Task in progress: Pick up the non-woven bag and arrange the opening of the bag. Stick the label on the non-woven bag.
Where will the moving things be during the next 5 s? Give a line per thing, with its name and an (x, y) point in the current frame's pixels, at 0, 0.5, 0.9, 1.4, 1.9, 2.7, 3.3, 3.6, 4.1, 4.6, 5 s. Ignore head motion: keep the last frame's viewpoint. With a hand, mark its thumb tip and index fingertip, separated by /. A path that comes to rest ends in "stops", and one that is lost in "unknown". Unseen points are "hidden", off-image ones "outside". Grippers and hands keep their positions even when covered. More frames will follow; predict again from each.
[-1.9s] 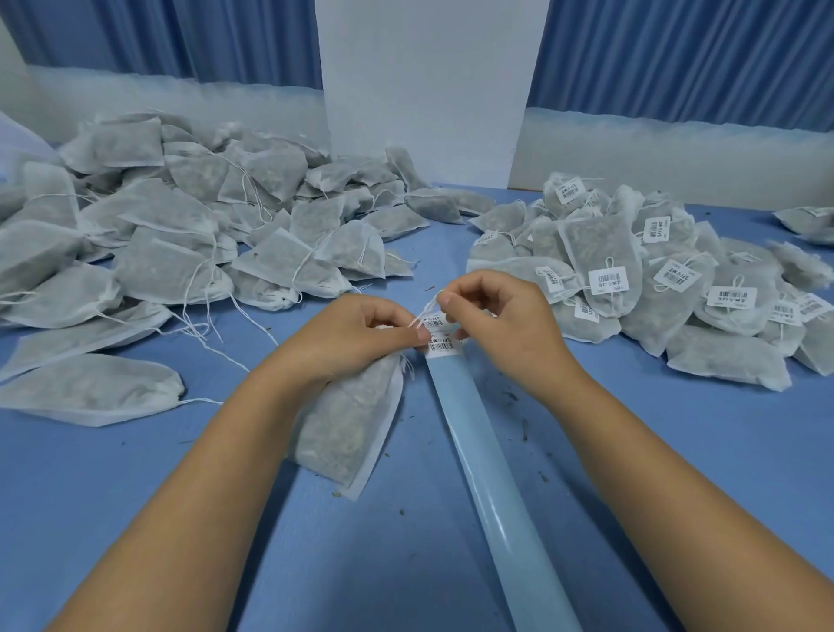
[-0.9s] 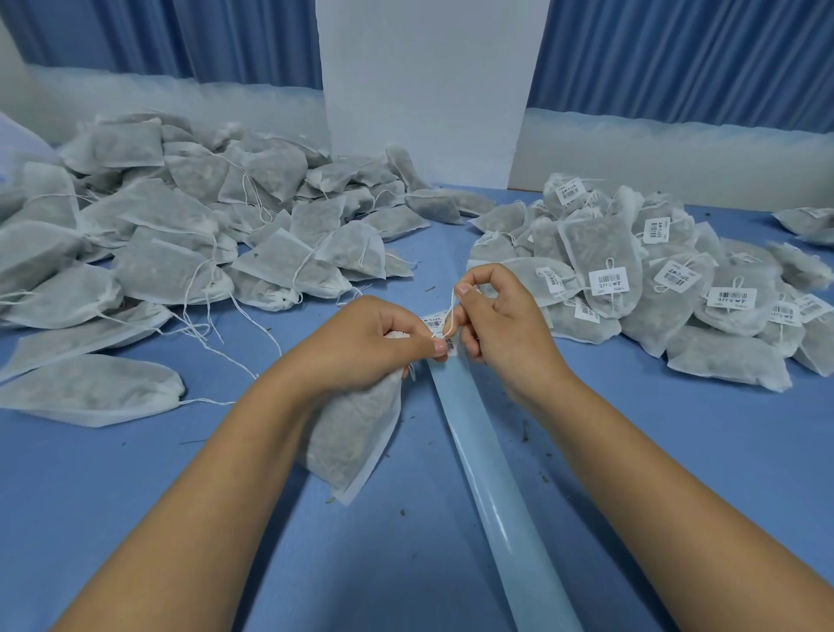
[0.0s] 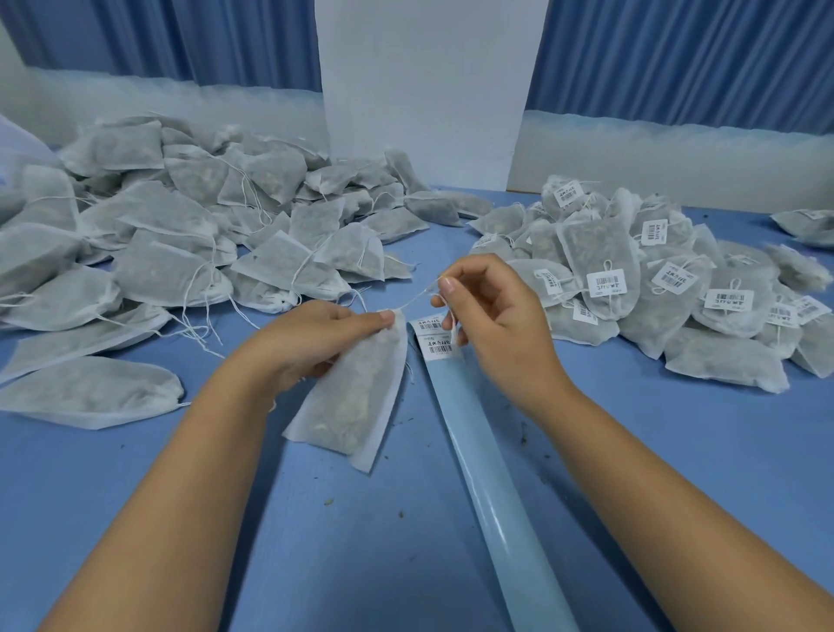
white non-woven drawstring bag: (354, 391) (383, 354) (407, 324) (408, 321) (371, 297) (379, 311) (376, 308) (374, 306) (371, 305) (416, 340) (418, 347)
barcode label roll with blue backing strip: (469, 430) (469, 430) (469, 430) (469, 430) (479, 432) (453, 432) (454, 431) (457, 432) (446, 433) (454, 428) (454, 428)
white barcode label: (437, 345) hidden hidden hidden (445, 344) (423, 342) (419, 344) (415, 341) (449, 315) (473, 243) (475, 240)
left hand: (396, 312)/(359, 339) (380, 254)/(356, 298) (399, 261)/(415, 291) (423, 288)/(418, 311) (372, 277)/(373, 281) (392, 297)/(401, 303) (383, 297)/(409, 317) (377, 298)/(410, 317) (375, 295)/(395, 310) (423, 308)/(418, 322) (425, 327)/(422, 325)
right hand: (445, 283)/(443, 284) (400, 323)/(392, 321) (432, 293)/(427, 291) (421, 311)/(410, 305) (451, 334)/(464, 339) (432, 344)/(450, 334) (425, 341)/(419, 320) (430, 329)/(421, 316) (435, 333)/(433, 332) (458, 286)/(468, 249) (463, 280)/(477, 245)

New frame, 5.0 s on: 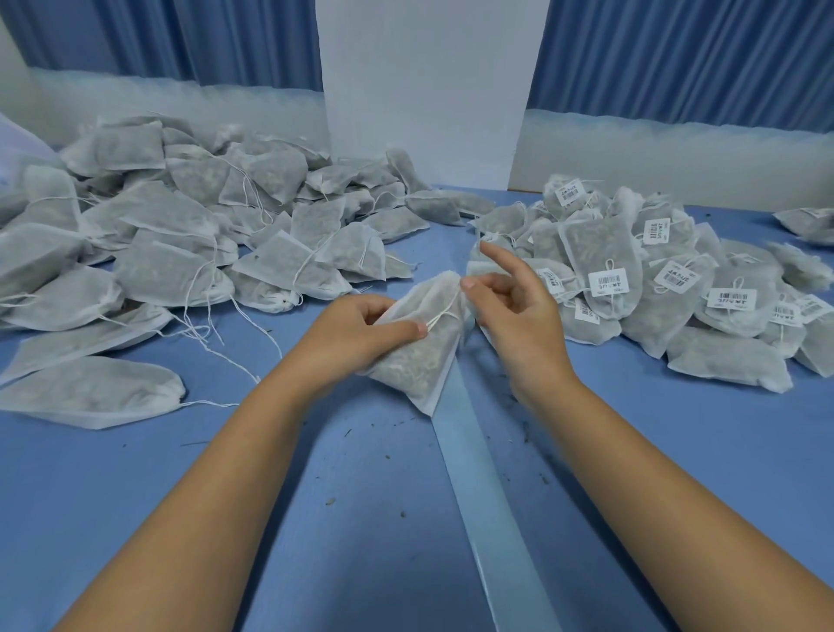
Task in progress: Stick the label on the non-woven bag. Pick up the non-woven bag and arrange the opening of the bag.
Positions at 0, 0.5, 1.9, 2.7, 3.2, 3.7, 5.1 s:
white non-woven drawstring bag: (420, 347) (417, 345) (422, 340) (545, 226) stops
white barcode label: (477, 240) (439, 305) (431, 297) (545, 220) stops
left hand: (426, 327)/(423, 324) (425, 321)/(421, 317) (419, 275)/(428, 299) (322, 266)/(344, 283) (379, 326)/(391, 317) (395, 306)/(394, 308) (410, 315)/(409, 331)
right hand: (464, 280)/(478, 245) (451, 295)/(450, 302) (434, 298)/(421, 297) (474, 280)/(488, 239) (455, 309)/(438, 302) (422, 321)/(418, 294) (432, 322)/(429, 322)

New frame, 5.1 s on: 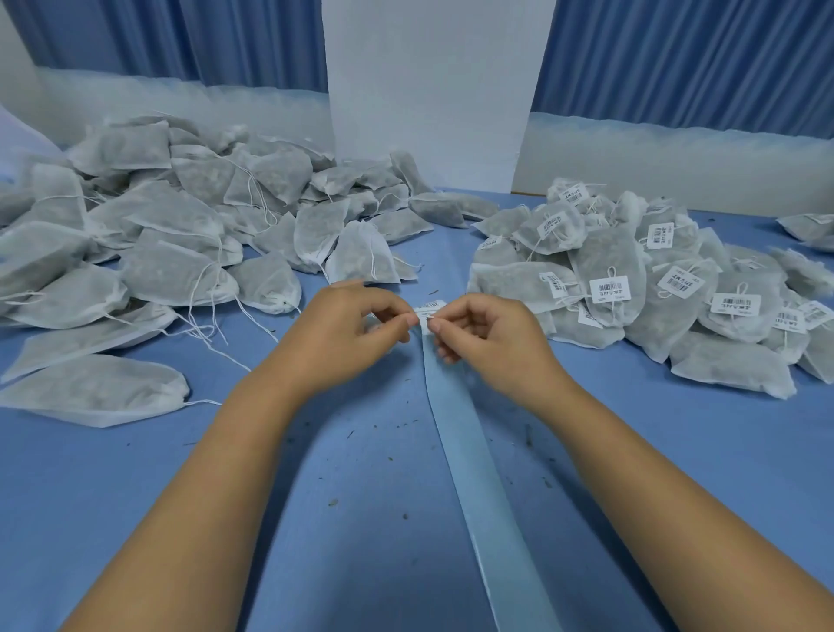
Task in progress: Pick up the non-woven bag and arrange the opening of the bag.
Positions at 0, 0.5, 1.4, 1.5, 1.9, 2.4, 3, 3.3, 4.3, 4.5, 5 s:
white non-woven drawstring bag: hidden (388, 349) (382, 371) (383, 371) (383, 370) (384, 372) (382, 375) (381, 376) (379, 373) (376, 375) (377, 381)
left hand: (414, 317)/(413, 333) (411, 289)/(429, 283) (416, 319)/(423, 335) (421, 317)/(426, 332) (412, 311)/(422, 328) (421, 311)/(421, 323) (415, 317)/(417, 335) (422, 317)/(412, 336) (416, 308)/(413, 336) (428, 320)/(417, 328) (425, 335)/(429, 350)
right hand: (435, 324)/(433, 324) (420, 336)/(411, 326) (420, 336)/(409, 327) (421, 333)/(413, 315) (420, 327)/(414, 324) (431, 329)/(433, 333) (425, 329)/(414, 327) (427, 330)/(419, 341) (408, 334)/(414, 330) (417, 329)/(416, 328) (447, 297)/(448, 298)

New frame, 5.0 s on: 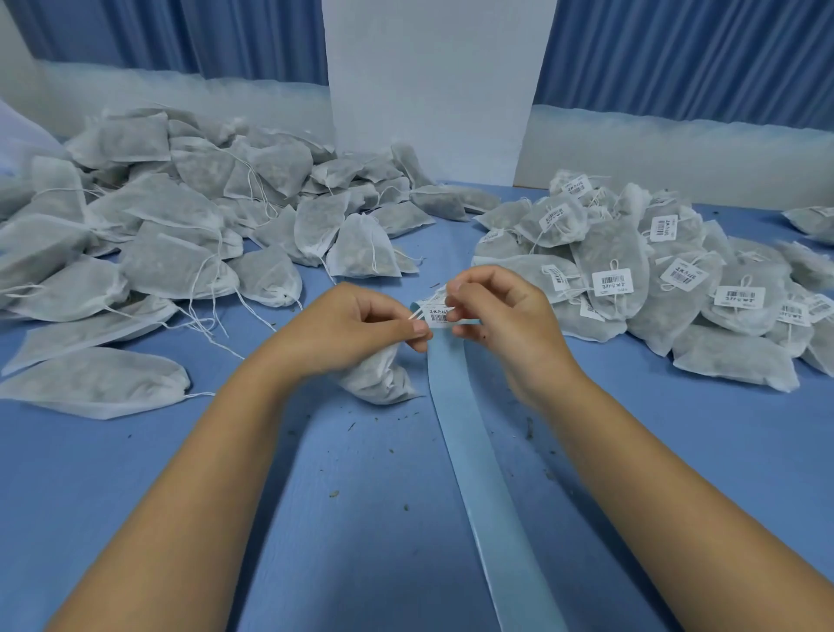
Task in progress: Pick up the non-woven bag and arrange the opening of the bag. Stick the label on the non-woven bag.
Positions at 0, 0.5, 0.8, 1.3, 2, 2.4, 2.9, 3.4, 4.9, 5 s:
white non-woven drawstring bag: (378, 373) (384, 375) (383, 370) (385, 372) (392, 384) (407, 396) (403, 387) (406, 349) (378, 340) (376, 338)
left hand: (426, 327)/(431, 342) (445, 320)/(437, 319) (431, 297)/(437, 296) (423, 303)/(430, 310) (445, 324)/(442, 337) (461, 343)/(448, 359) (464, 333)/(450, 347) (424, 334)/(413, 336) (397, 312)/(403, 312) (396, 309)/(409, 311)
right hand: (448, 289)/(449, 290) (440, 294)/(437, 299) (436, 293)/(429, 296) (450, 286)/(445, 290) (476, 277)/(475, 280) (472, 280)/(472, 288) (484, 272)/(482, 280) (519, 251)/(518, 258) (451, 333)/(467, 316) (449, 339)/(456, 314)

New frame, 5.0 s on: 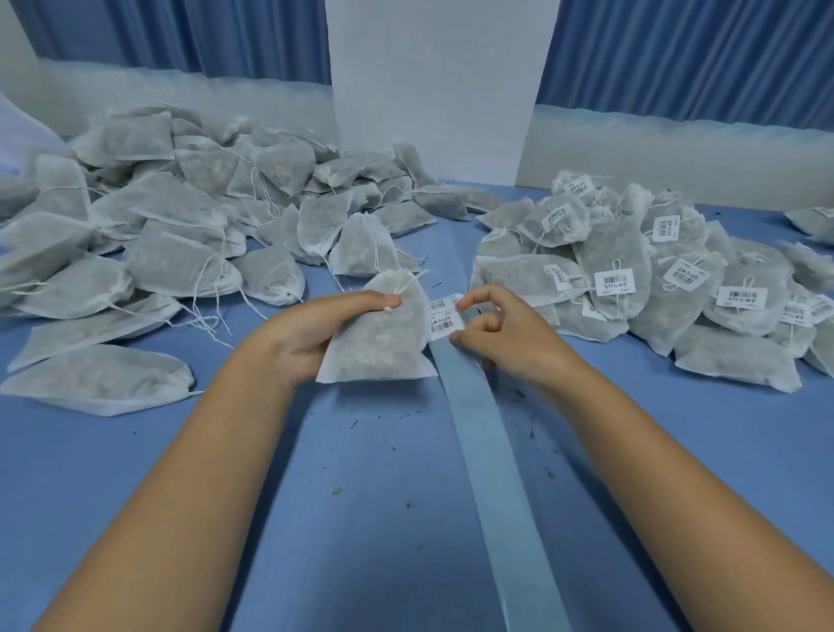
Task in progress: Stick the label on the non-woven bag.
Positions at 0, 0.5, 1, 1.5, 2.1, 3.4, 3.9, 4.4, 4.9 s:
barcode label roll with blue backing strip: (478, 424) (455, 431) (466, 431) (462, 429) (466, 430) (442, 425) stops
white non-woven drawstring bag: (379, 336) (371, 324) (374, 323) (374, 324) (373, 324) (388, 344) (403, 363) (415, 346) (401, 325)
white barcode label: (443, 322) (436, 330) (439, 328) (436, 329) (432, 330) (462, 245) (465, 241) (483, 242) (490, 243)
left hand: (399, 307)/(412, 310) (394, 291)/(408, 291) (397, 292)/(414, 294) (396, 292)/(413, 294) (394, 292)/(413, 293) (414, 319)/(410, 309) (442, 347)/(434, 329) (429, 334)/(408, 322) (409, 305)/(390, 312)
right hand: (451, 337)/(459, 313) (443, 352)/(438, 314) (448, 343)/(438, 316) (441, 329)/(436, 313) (445, 328)/(434, 312) (463, 297)/(463, 262) (440, 303)/(462, 253) (453, 292)/(479, 253) (477, 271)/(485, 252)

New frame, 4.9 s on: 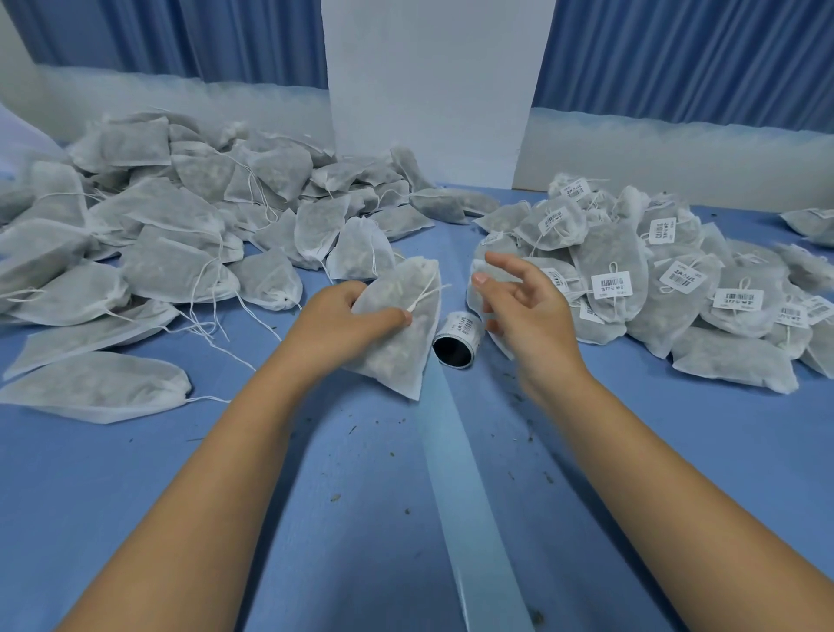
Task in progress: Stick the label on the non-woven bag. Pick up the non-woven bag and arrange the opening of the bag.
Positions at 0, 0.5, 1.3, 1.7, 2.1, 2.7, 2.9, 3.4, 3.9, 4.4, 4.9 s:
white non-woven drawstring bag: (399, 330) (409, 344) (413, 343) (424, 339) (412, 315) (504, 214) stops
white barcode label: (487, 248) (438, 301) (424, 305) (427, 304) (406, 276) hidden hidden hidden hidden hidden hidden
white non-woven drawstring bag: (361, 251) (361, 251) (361, 251) (361, 251) (361, 251) (361, 251) (361, 251) (360, 252) (430, 251) (419, 318) (360, 345)
left hand: (407, 310)/(387, 316) (425, 324)/(404, 320) (408, 277)/(395, 312) (412, 277)/(403, 310) (382, 259)/(378, 299) (342, 283)/(353, 288) (339, 300)/(346, 288) (366, 297)/(343, 268) (368, 248)/(382, 233) (399, 255)/(396, 266) (368, 292)/(385, 295)
right hand: (474, 275)/(483, 256) (450, 297)/(447, 305) (425, 314)/(436, 275) (438, 299)/(432, 308) (428, 315)/(445, 295) (481, 285)/(497, 244) (468, 302)/(461, 282) (454, 321)/(440, 311) (462, 278)/(448, 293) (453, 311)/(439, 318) (469, 306)/(453, 312)

